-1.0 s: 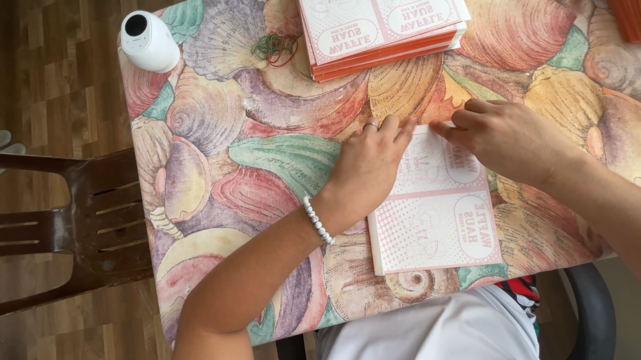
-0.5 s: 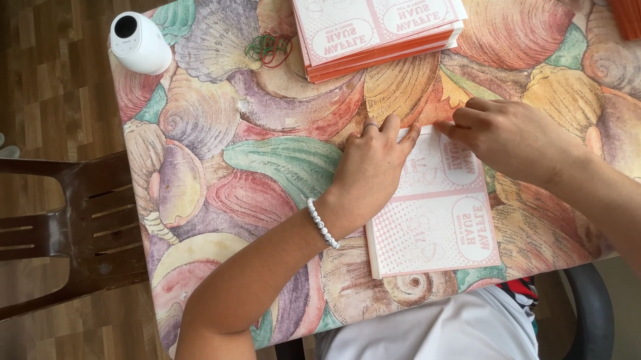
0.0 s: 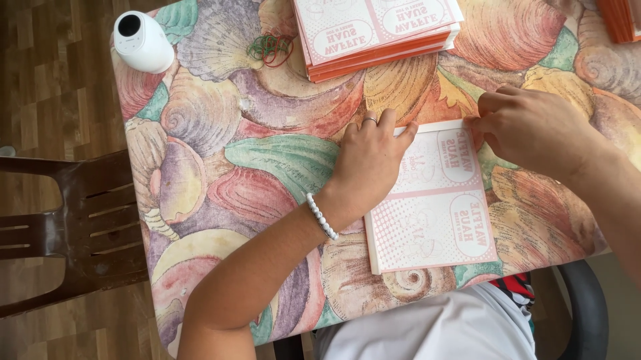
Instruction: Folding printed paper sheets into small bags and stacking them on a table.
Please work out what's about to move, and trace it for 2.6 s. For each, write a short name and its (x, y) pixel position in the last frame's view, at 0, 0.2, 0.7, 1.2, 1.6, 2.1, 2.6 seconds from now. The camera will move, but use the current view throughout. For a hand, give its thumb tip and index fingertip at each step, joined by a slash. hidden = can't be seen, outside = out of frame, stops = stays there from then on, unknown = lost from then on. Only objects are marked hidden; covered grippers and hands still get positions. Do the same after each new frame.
white and orange printed paper sheet: (429, 197) (428, 196) (439, 157) (475, 95) (470, 99) (455, 131) (418, 131)
left hand: (389, 144)/(411, 125) (387, 138)/(396, 124) (391, 113)/(388, 101) (394, 115)/(402, 105) (386, 112)/(391, 101) (372, 97)/(369, 93) (383, 93)/(382, 75)
right hand: (491, 130)/(483, 139) (482, 118)/(471, 129) (470, 139)/(456, 105) (496, 94)/(501, 66) (491, 103)/(497, 81) (503, 103)/(494, 98) (486, 145)/(475, 43)

